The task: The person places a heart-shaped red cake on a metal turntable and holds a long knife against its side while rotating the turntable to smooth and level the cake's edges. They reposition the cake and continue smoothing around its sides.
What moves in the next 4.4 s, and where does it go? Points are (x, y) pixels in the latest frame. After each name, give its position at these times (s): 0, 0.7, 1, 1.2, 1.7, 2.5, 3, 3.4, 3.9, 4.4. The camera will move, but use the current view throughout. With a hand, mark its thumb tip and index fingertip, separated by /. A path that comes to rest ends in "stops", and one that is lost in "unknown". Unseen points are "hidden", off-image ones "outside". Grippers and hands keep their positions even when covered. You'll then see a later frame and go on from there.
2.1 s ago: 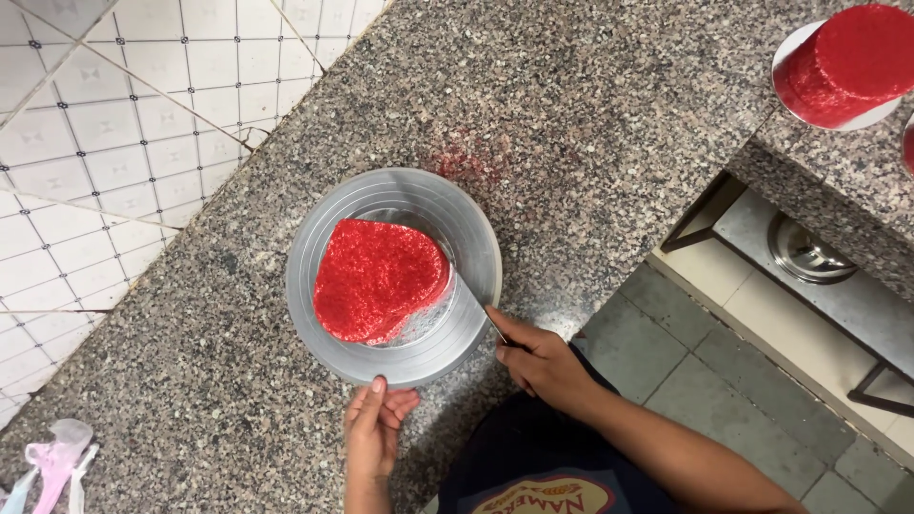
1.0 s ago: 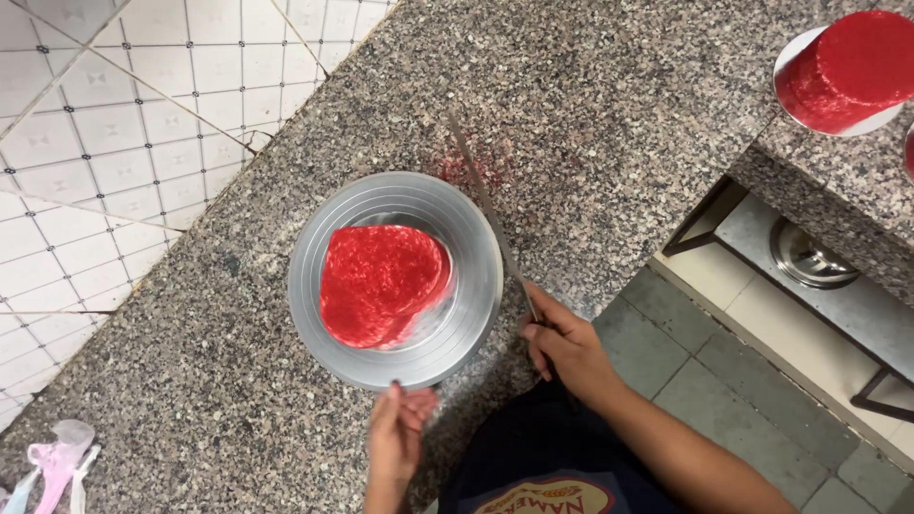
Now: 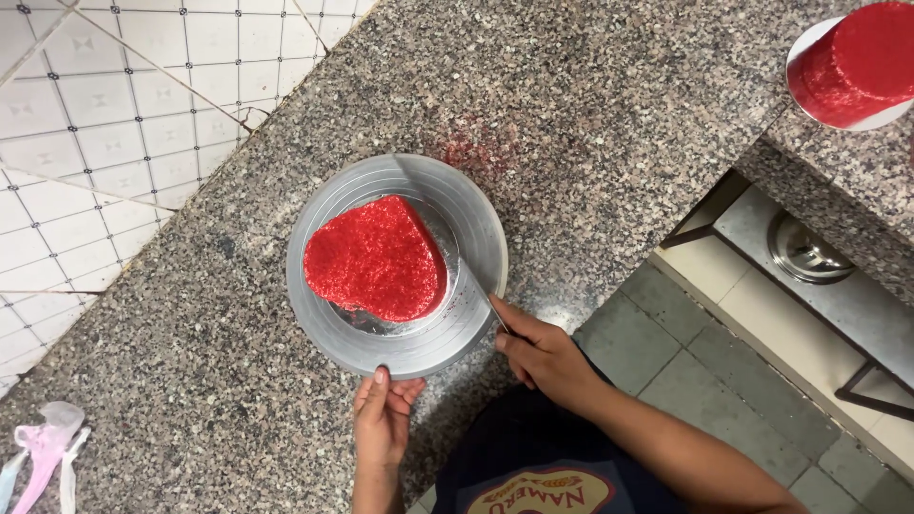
long palette knife: (473, 277) (513, 257) (552, 253) (515, 257) (474, 267) (474, 274) stops
left hand: (379, 374)/(394, 368) (367, 370)/(384, 366) (359, 367)/(373, 361) (371, 368)/(384, 362) (375, 367)/(388, 356) stops
right hand: (501, 342)/(490, 296) (528, 320)/(528, 276) (560, 312)/(560, 275) (537, 320)/(530, 281) (504, 328)/(493, 293) (501, 333)/(488, 298) (496, 337)/(485, 300) (496, 341)/(484, 296) (500, 336)/(487, 294) (501, 333)/(488, 298)

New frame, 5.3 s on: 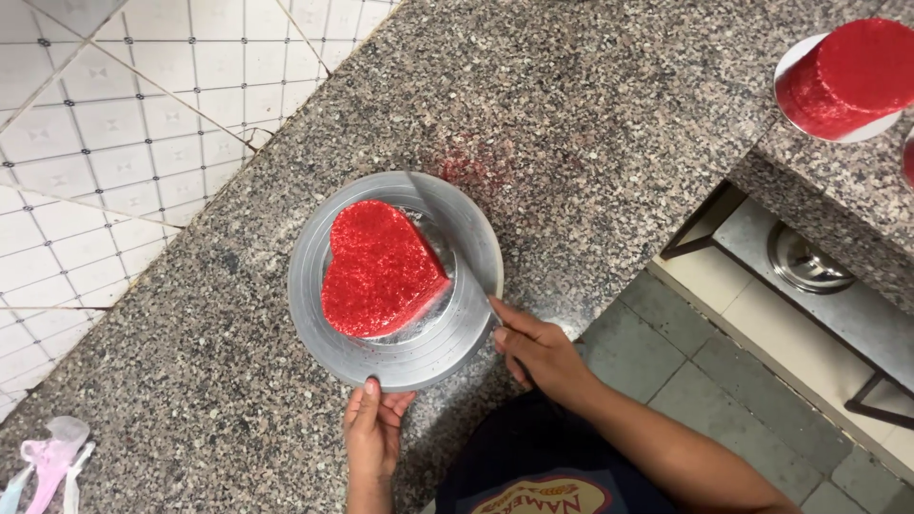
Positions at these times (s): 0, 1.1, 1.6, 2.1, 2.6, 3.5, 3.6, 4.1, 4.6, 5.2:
long palette knife: (477, 278) (462, 289) (465, 289) (467, 289) (464, 290) (477, 292) (485, 285) (548, 270) (605, 293) (629, 364)
round metal turntable: (396, 280) (396, 280) (396, 279) (394, 279) (394, 278) (396, 278) (394, 279) (391, 277) (368, 274) (368, 274)
heart-shaped red cake: (380, 268) (380, 270) (379, 267) (378, 266) (378, 267) (380, 267) (380, 268) (379, 267) (360, 258) (360, 258)
left hand: (369, 383)/(385, 375) (378, 385)/(395, 376) (371, 387)/(384, 379) (375, 385)/(384, 377) (392, 387)/(406, 380) (374, 386)/(384, 375) (365, 387)/(381, 375) (379, 385)/(387, 373) (407, 401)/(413, 393) (385, 406)/(392, 396)
right hand: (502, 336)/(490, 302) (491, 345)/(479, 311) (493, 346)/(481, 311) (495, 347)/(482, 309) (490, 350)/(478, 310) (509, 351)/(495, 314) (511, 346)/(501, 309) (550, 339)/(544, 296) (600, 339)/(606, 294) (642, 419)/(634, 380)

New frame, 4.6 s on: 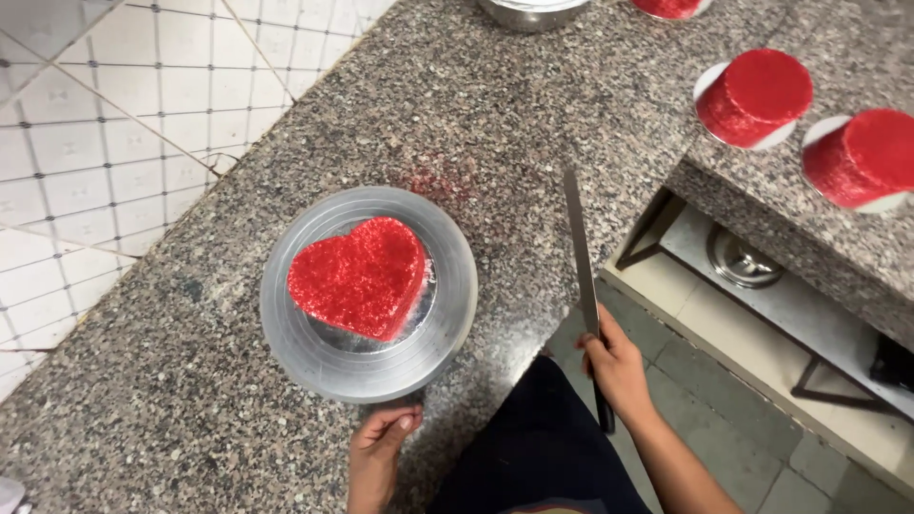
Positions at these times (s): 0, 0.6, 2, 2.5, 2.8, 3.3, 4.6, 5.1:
long palette knife: (588, 297) (613, 368) (500, 291) (489, 290) (487, 291) (487, 290) (508, 305) (516, 310)
round metal turntable: (368, 294) (368, 294) (391, 286) stops
heart-shaped red cake: (360, 278) (360, 278) (379, 279) stops
left hand: (405, 421)/(410, 412) (383, 429)/(390, 418) (381, 404)/(390, 396) (398, 409)/(406, 398) (406, 407)/(410, 395) (407, 406)/(412, 394) (368, 409)/(381, 401) (361, 407)/(371, 399)
right hand: (588, 340)/(589, 298) (630, 420)/(619, 383) (519, 330)/(505, 293) (506, 326)/(491, 290) (503, 324)/(487, 287) (502, 326)/(486, 290) (524, 339)/(504, 302) (530, 342)/(512, 305)

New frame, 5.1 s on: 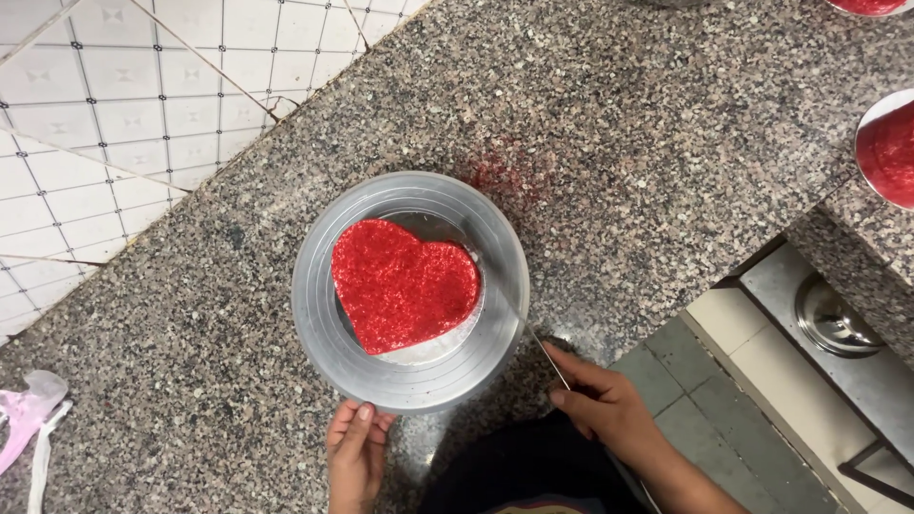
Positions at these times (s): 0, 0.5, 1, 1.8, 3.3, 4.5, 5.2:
long palette knife: (548, 357) (557, 370) (559, 379) (556, 406) (554, 404) (553, 373) (536, 352)
left hand: (363, 408)/(375, 400) (349, 403)/(361, 391) (353, 404)/(363, 392) (335, 401)/(346, 393) (342, 402)/(357, 404) (366, 417)/(385, 408) (371, 418)/(389, 407)
right hand: (556, 399)/(545, 349) (565, 413)/(556, 361) (571, 417)/(557, 363) (574, 457)/(557, 401) (569, 457)/(553, 401) (563, 417)/(556, 358) (540, 393)/(531, 338)

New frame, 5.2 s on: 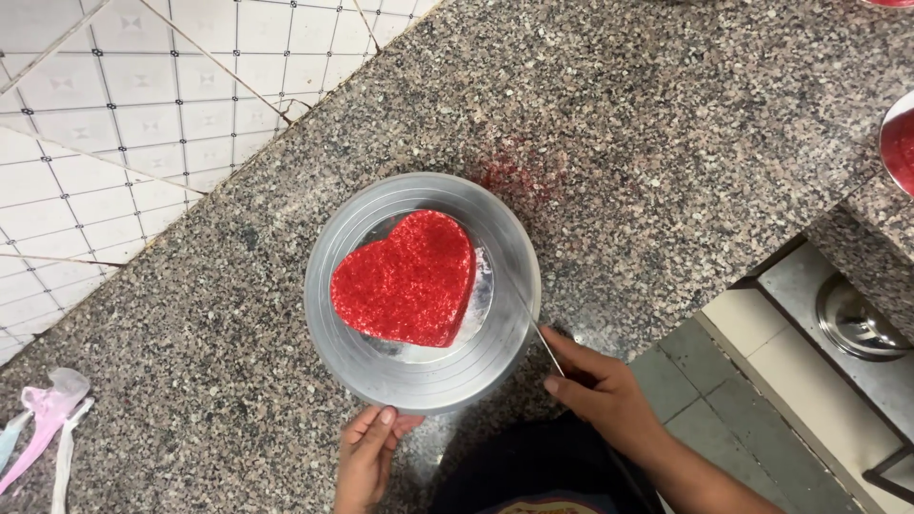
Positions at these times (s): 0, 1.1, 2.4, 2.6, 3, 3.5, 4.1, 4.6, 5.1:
long palette knife: (546, 347) (519, 347) (535, 348) (545, 346) (556, 351) (546, 356) (554, 361) (552, 379) (562, 390)
left hand: (381, 410)/(399, 399) (380, 410)/(403, 401) (366, 410)/(383, 399) (367, 413)/(383, 399) (356, 409)/(377, 401) (372, 410)/(386, 398) (368, 411)/(381, 398) (357, 406)/(370, 396) (359, 406)/(372, 388)
right hand: (549, 388)/(541, 333) (525, 388)/(514, 335) (539, 377)/(530, 327) (549, 376)/(544, 322) (552, 380)/(548, 325) (554, 389)/(546, 339) (558, 396)/(549, 345) (561, 419)/(551, 361) (573, 431)/(561, 376)

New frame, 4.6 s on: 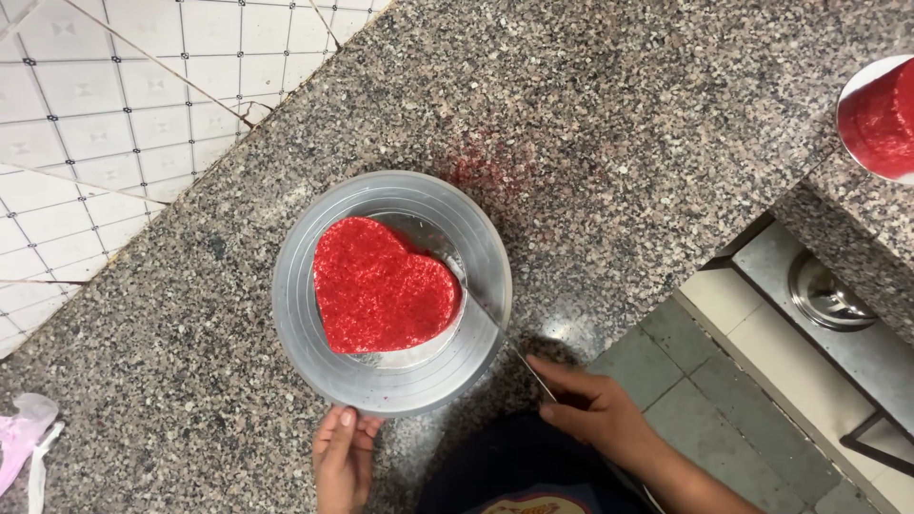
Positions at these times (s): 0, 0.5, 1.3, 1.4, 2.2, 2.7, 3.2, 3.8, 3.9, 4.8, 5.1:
long palette knife: (534, 373) (544, 383) (554, 381) (560, 375) (642, 329) (576, 358) (560, 336) (556, 324) (551, 329) (562, 332) (569, 333)
left hand: (340, 413)/(353, 402) (342, 413)/(355, 394) (345, 410)/(358, 397) (344, 410)/(357, 396) (352, 416)/(361, 400) (360, 415)/(367, 395) (357, 418)/(364, 402) (336, 417)/(349, 401) (337, 417)/(349, 402) (361, 424)/(373, 410) (365, 425)/(378, 411)
right hand: (545, 412)/(532, 355) (557, 424)/(543, 369) (561, 419)/(543, 369) (567, 412)/(553, 358) (645, 354)/(651, 336) (594, 368)/(565, 341) (583, 335)/(540, 323) (570, 324)/(542, 313) (571, 331)/(536, 323) (563, 343)/(537, 325) (575, 336)/(546, 319)

